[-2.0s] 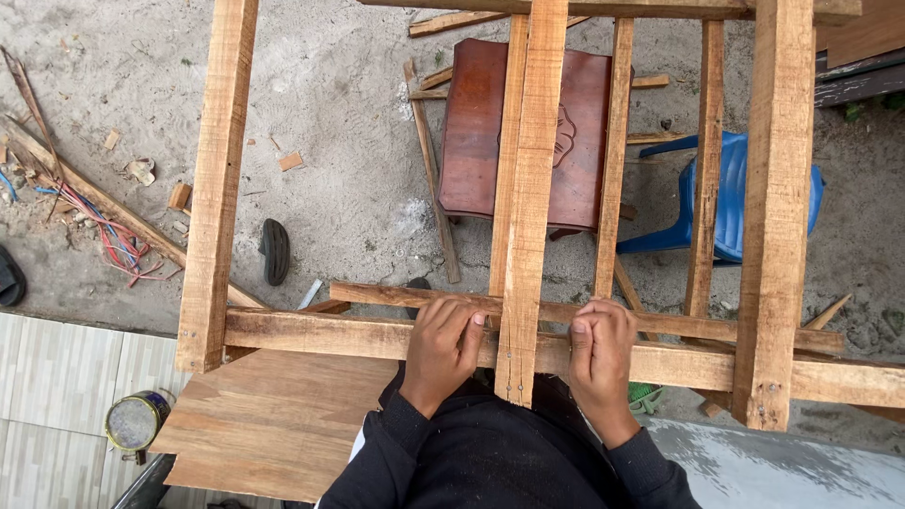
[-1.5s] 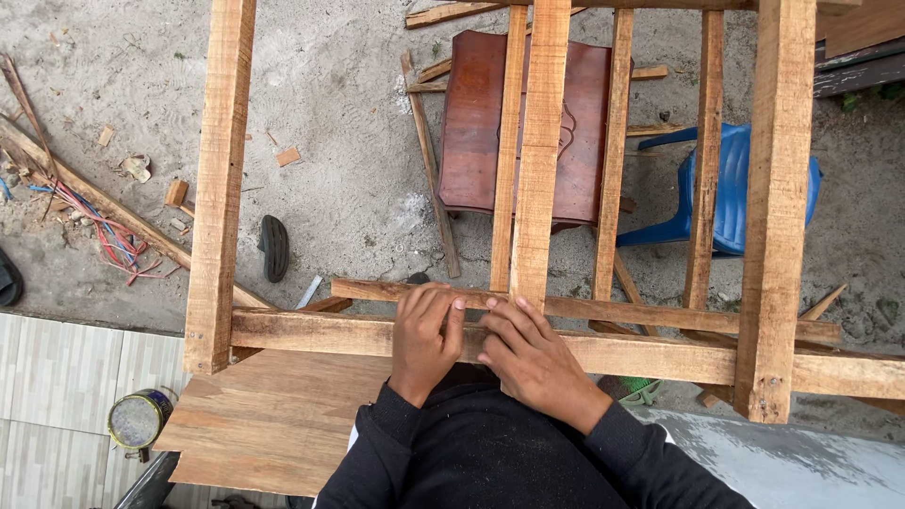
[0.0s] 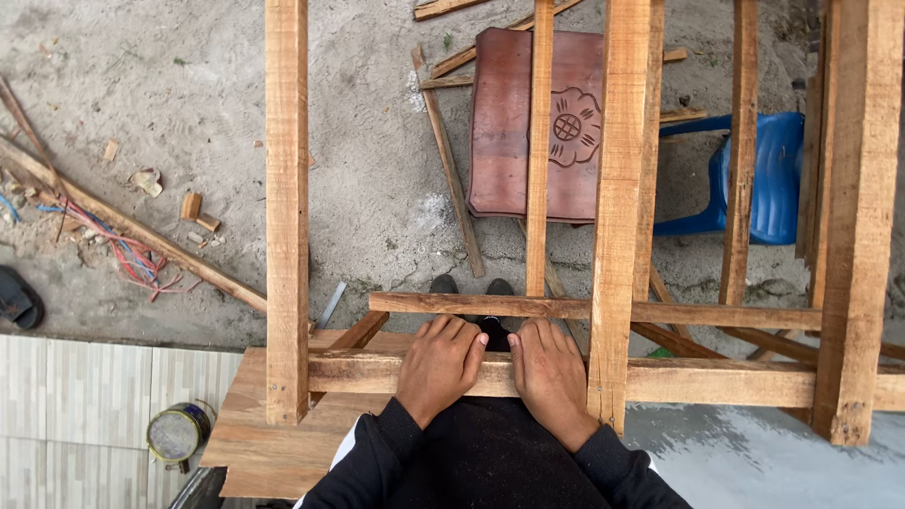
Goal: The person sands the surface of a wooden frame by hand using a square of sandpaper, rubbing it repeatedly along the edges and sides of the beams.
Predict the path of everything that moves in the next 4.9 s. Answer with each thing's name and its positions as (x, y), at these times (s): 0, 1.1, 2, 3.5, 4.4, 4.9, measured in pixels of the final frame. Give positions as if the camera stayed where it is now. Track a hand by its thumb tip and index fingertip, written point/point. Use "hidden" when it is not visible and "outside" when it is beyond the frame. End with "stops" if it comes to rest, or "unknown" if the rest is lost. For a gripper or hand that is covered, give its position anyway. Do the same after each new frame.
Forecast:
left hand: (482, 337)/(474, 340) (338, 353)/(340, 351) (328, 358)/(315, 359) (324, 335)/(319, 331) (325, 327)/(317, 319) (313, 332)/(303, 324)
right hand: (511, 337)/(521, 339) (468, 336)/(476, 348) (385, 331)/(397, 341) (346, 344)/(353, 347) (326, 347)/(336, 351) (320, 360)/(319, 366)

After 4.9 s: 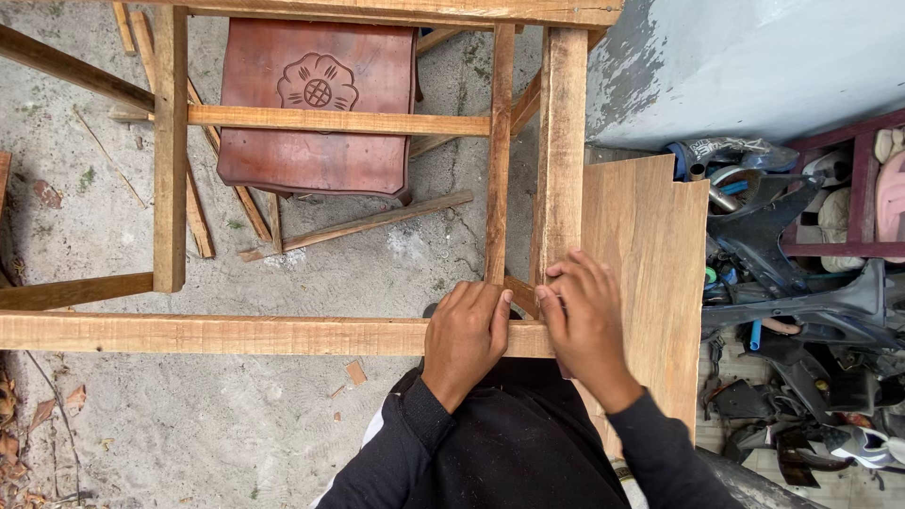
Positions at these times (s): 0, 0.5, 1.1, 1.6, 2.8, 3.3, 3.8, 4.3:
dark reddish-brown sandpaper square: (566, 369) hidden hidden hidden hidden (443, 371) (407, 359) hidden
left hand: (507, 294)/(500, 307) (460, 292)/(445, 311) (446, 306)/(443, 307) (436, 312)/(428, 321) (375, 307)/(374, 307) (339, 305)/(340, 304) (311, 312)/(314, 308) (298, 307)/(304, 307)
right hand: (537, 288)/(545, 293) (513, 294)/(525, 292) (527, 290)/(536, 290) (474, 299)/(488, 298) (434, 299)/(447, 307) (428, 289)/(443, 301) (416, 281)/(425, 303) (360, 302)/(377, 310)

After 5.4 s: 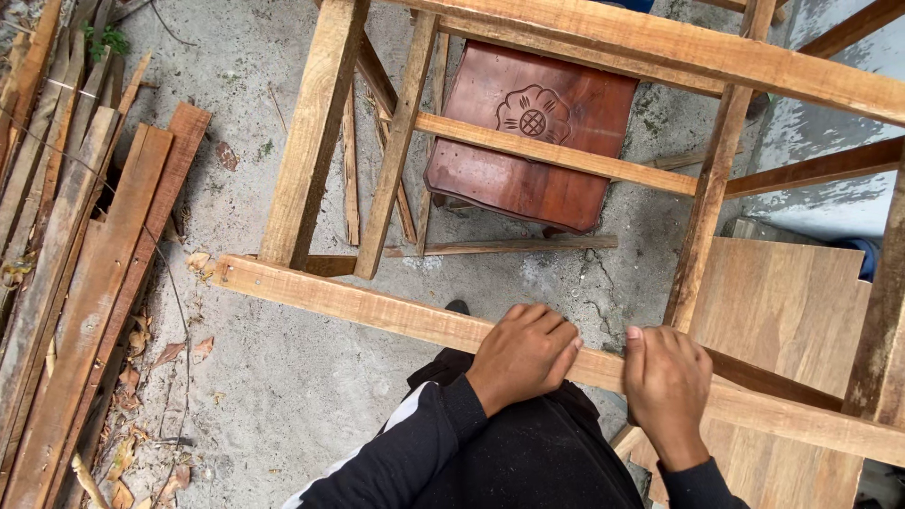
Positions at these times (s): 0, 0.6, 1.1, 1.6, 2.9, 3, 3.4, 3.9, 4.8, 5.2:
dark reddish-brown sandpaper square: hidden hidden hidden (520, 381) (436, 356) hidden hidden hidden hidden hidden
left hand: (576, 343)/(571, 339) (578, 324)/(571, 330) (493, 293)/(489, 295) (458, 299)/(454, 300) (286, 244)/(291, 246) (284, 240)/(287, 244) (311, 252)/(311, 254) (305, 247)/(301, 251) (166, 214)/(179, 219) (238, 169)/(245, 169)
right hand: (632, 331)/(632, 346) (590, 322)/(593, 334) (561, 312)/(562, 321) (534, 299)/(534, 318) (436, 270)/(451, 288) (422, 269)/(435, 293) (386, 260)/(402, 275) (324, 254)/(345, 263) (276, 219)/(287, 242) (274, 223)/(285, 242)

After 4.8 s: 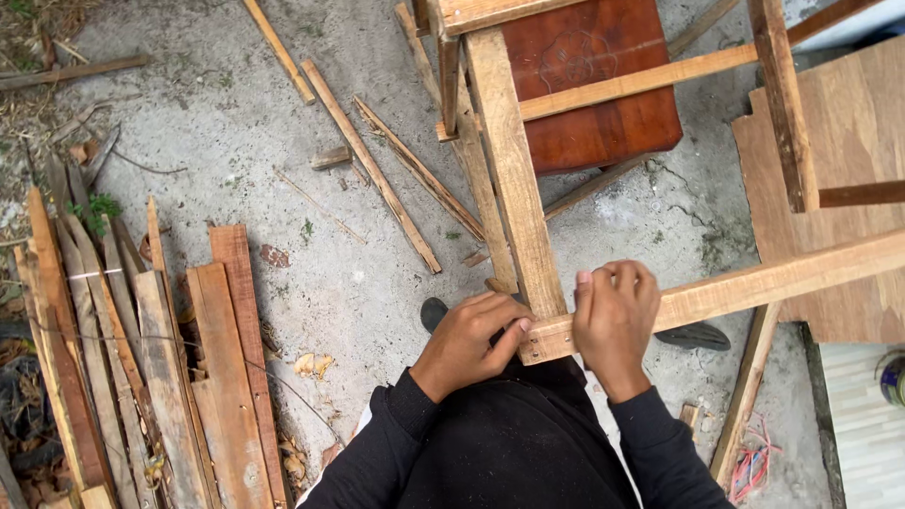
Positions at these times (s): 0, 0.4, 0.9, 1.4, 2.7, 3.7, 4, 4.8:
left hand: (524, 324)/(527, 323) (550, 247)/(551, 243) (563, 241)/(577, 220) (542, 232)/(576, 213) (537, 156)/(554, 153) (536, 153)/(554, 155) (533, 116)/(552, 120) (538, 127)/(540, 128)
right hand: (582, 275)/(588, 290) (584, 279)/(593, 291) (572, 265)/(580, 278) (549, 258)/(559, 269) (583, 201)/(574, 222) (575, 176)/(562, 201) (592, 188)/(574, 213) (577, 165)/(556, 193)

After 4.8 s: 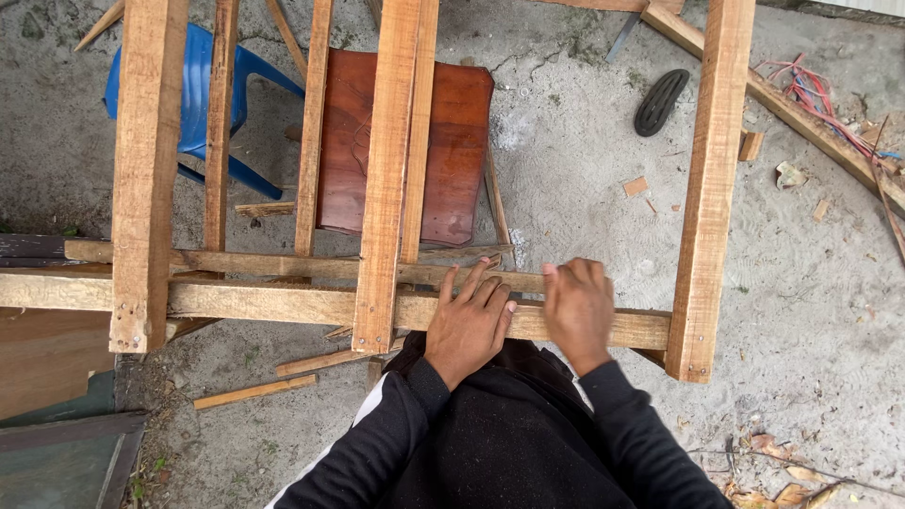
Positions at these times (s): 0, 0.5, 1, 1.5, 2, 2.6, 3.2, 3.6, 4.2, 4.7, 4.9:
dark reddish-brown sandpaper square: hidden hidden hidden (554, 341) (537, 348) (499, 335) (462, 323) (432, 326) hidden hidden hidden
left hand: (514, 305)/(504, 291) (510, 298)/(502, 282) (485, 291)/(478, 282) (475, 292)/(477, 281) (463, 302)/(468, 287) (393, 315)/(412, 292) (382, 307)/(403, 288) (365, 313)/(377, 288) (320, 302)/(321, 276) (276, 295)/(282, 286) (259, 292)/(265, 291)
right hand: (548, 268)/(557, 285) (520, 271)/(530, 282) (503, 282)/(516, 289) (536, 265)/(545, 287) (523, 267)/(532, 293) (433, 266)/(448, 281) (462, 249)/(468, 276) (441, 251)/(445, 275) (317, 281)/(338, 271) (296, 322)/(318, 305) (292, 268)/(321, 264)

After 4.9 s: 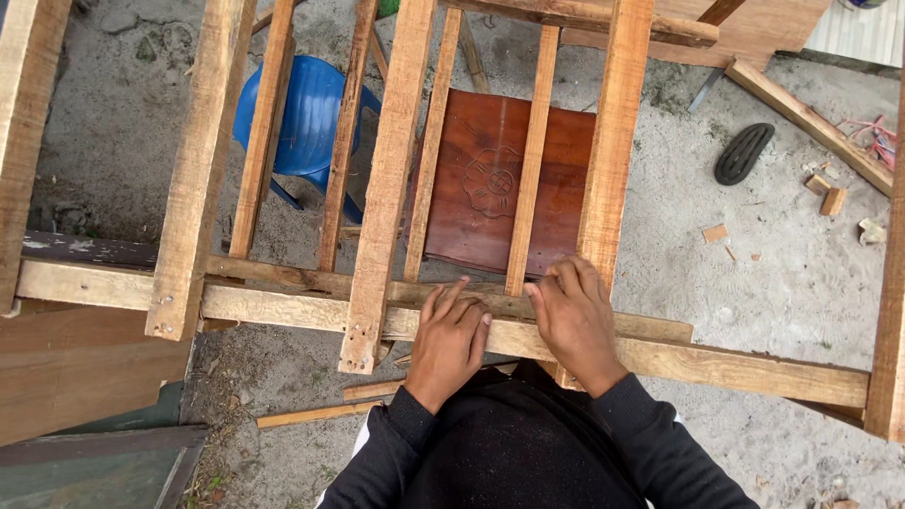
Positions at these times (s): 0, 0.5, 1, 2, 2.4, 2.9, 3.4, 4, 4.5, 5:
dark reddish-brown sandpaper square: hidden (502, 363) (510, 367) hidden hidden (474, 330) hidden hidden (485, 316) (488, 327)
left hand: (485, 318)/(481, 317) (470, 327)/(472, 318) (467, 328)/(469, 318) (416, 324)/(425, 313) (401, 315)/(410, 310) (399, 316)/(407, 312) (412, 313)/(420, 308) (406, 311)/(413, 302) (407, 317)/(415, 311) (404, 317)/(411, 310)
right hand: (524, 298)/(541, 295) (485, 273)/(502, 283) (484, 282)/(498, 297) (466, 347)/(498, 312) (431, 316)/(440, 313) (451, 323)/(473, 298) (447, 317)/(455, 315) (439, 346)/(451, 306) (477, 323)/(472, 316) (461, 317)/(473, 307)

